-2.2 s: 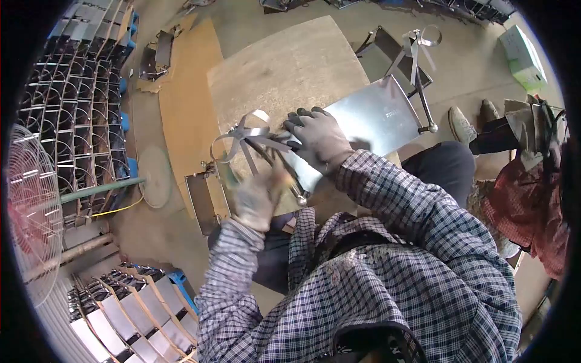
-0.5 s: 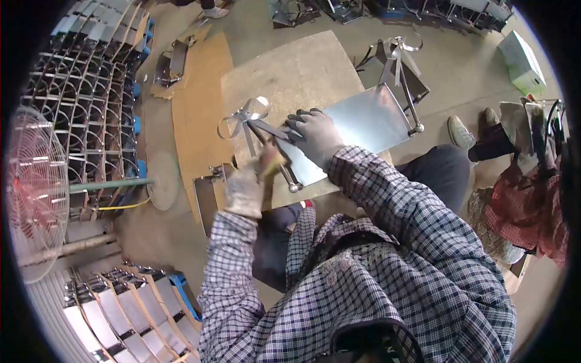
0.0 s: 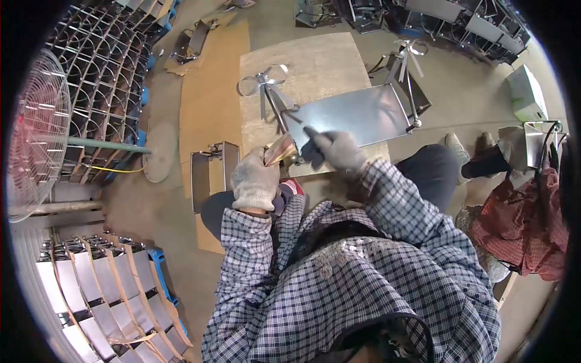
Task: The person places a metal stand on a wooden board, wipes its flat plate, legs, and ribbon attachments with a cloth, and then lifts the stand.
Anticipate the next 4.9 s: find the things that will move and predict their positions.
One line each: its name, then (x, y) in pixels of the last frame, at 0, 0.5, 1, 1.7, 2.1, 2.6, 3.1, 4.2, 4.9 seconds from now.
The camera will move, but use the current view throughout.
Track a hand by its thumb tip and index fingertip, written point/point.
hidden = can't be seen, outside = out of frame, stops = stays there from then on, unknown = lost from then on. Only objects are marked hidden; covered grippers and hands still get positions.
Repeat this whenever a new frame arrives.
metal stand with ribbon bows: (345, 120) (345, 120) (343, 118) (347, 117) (341, 118) (342, 115) (343, 118) (346, 122) (346, 140)
multicolored wiping cloth: (280, 151) (292, 156) (308, 172) (311, 161) (304, 161) (306, 159) (318, 170) (320, 154) (312, 168)
left hand: (274, 158)/(265, 157) (327, 189)/(324, 167) (284, 161)/(279, 151) (292, 170)/(287, 164) (283, 165)/(276, 154) (298, 161)/(290, 154) (293, 151)/(287, 151) (290, 152)/(285, 155) (290, 178)/(276, 165)
right hand: (306, 135)/(306, 147) (300, 148)/(304, 154) (311, 143)/(311, 144) (303, 144)/(303, 144) (300, 149)/(306, 144) (299, 142)/(299, 140) (302, 146)/(303, 139) (292, 122)/(294, 124) (305, 167)/(302, 144)

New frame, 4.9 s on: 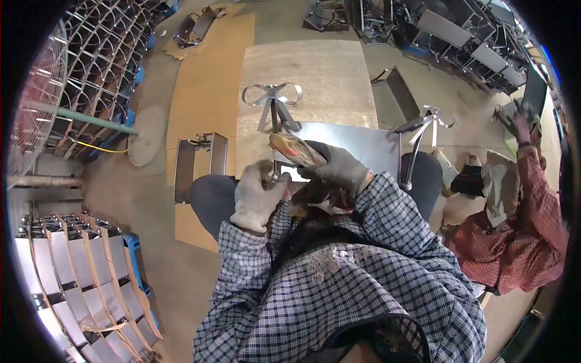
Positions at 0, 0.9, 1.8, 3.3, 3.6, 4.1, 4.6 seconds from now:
metal stand with ribbon bows: (343, 148) (336, 152) (340, 162) (340, 157) (315, 145) (331, 154) (332, 147)
multicolored wiping cloth: (309, 172) (322, 156) (317, 145) (329, 174) (371, 205) (430, 188) (400, 188)
left hand: (285, 179)/(271, 165) (251, 97)/(251, 93) (276, 108)/(286, 108) (283, 109)/(290, 106) (231, 96)/(247, 97) (203, 175)/(208, 158) (376, 144)/(375, 130)
right hand: (304, 171)/(301, 147) (304, 107)/(299, 87) (294, 78)/(292, 70) (321, 153)/(326, 133) (378, 218)/(375, 185) (458, 168)/(458, 158) (401, 151)/(394, 137)

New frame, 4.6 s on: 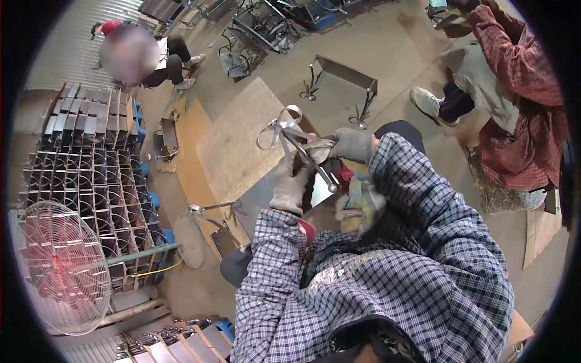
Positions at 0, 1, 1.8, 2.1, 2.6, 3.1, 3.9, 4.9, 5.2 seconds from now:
metal stand with ribbon bows: (281, 192) (290, 196) (296, 199) (296, 200) (300, 189) (297, 188) stops
multicolored wiping cloth: (354, 186) (343, 175) (331, 156) (351, 151) (411, 135) (524, 111) (278, 237) (248, 210) (255, 206)
left hand: (308, 165)/(301, 153) (284, 150)/(277, 139) (281, 150)/(264, 146) (285, 160)/(271, 148) (284, 131)/(273, 121) (251, 151)/(235, 139) (279, 242)/(282, 231) (261, 225)/(264, 221) (270, 227)/(272, 223)
right hand: (326, 157)/(319, 147) (306, 142)/(299, 135) (325, 145)/(322, 142) (302, 118)/(300, 111) (347, 152)/(351, 137) (530, 159)/(523, 139) (273, 224)/(268, 202) (279, 233)/(271, 241) (290, 244)/(284, 245)

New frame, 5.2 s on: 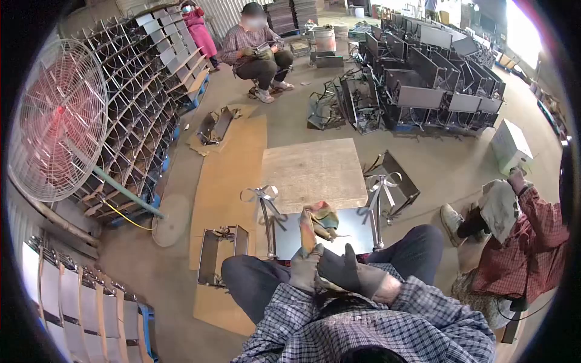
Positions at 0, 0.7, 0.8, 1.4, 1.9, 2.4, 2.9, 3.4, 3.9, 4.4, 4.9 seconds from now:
left hand: (320, 246)/(319, 246) (305, 244)/(304, 243) (305, 244)/(304, 242) (306, 245)/(303, 242) (306, 247)/(304, 245) (306, 247)/(302, 243) (305, 246)/(302, 243) (308, 247)/(303, 244) stops
right hand: (339, 265)/(327, 265) outside outside outside unknown

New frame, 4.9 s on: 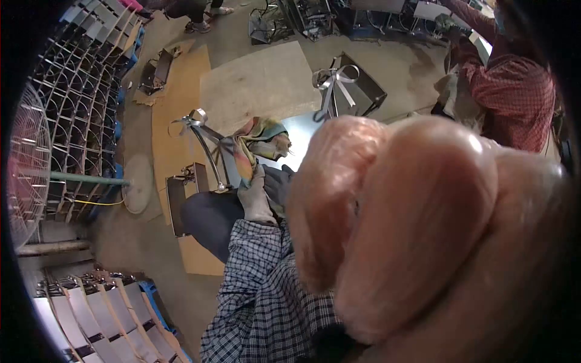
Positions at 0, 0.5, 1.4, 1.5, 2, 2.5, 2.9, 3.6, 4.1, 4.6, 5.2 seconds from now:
left hand: (260, 167)/(259, 165) (253, 163)/(258, 159) (241, 119)/(243, 129) (245, 125)/(237, 133) (239, 150)/(217, 141) (301, 157)/(296, 159) (315, 187)/(315, 183) (315, 174)/(309, 172) (318, 185)/(321, 177) (335, 183)/(330, 176) (312, 168)/(308, 170)
right hand: outside (374, 222)/(338, 221) (323, 154)/(314, 140) (319, 156)/(313, 152) (305, 157)/(307, 159) (307, 156)/(298, 157) (292, 160)/(289, 165) (302, 174)/(290, 171) (276, 140)/(277, 126) (296, 109)/(258, 128) (297, 76)/(235, 93)

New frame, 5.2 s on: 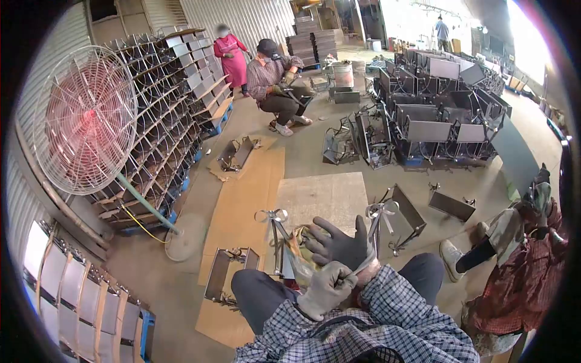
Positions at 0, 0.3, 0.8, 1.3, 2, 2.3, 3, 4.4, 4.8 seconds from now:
metal stand with ribbon bows: (322, 256) (322, 256) (322, 256) (322, 256) (323, 255) (321, 243) stops
multicolored wiping cloth: (300, 247) (300, 247) (300, 247) (311, 242) (360, 241) (353, 225) (335, 230) (358, 256) (340, 252)
left hand: (350, 277)/(347, 278) (355, 285)/(357, 282) (353, 312)/(360, 294) (289, 274)/(289, 273) (281, 241)/(290, 246) (273, 239)/(284, 243) (280, 240)/(286, 251) (277, 238)/(285, 247) (277, 238)/(285, 247)
right hand: (355, 217)/(316, 218) (342, 231)/(318, 216) (346, 228)/(316, 228) (296, 270)/(297, 240) (354, 255)/(348, 240) (345, 224)/(342, 212) (335, 231)/(331, 225) (334, 235)/(337, 234) (333, 222)/(337, 204)

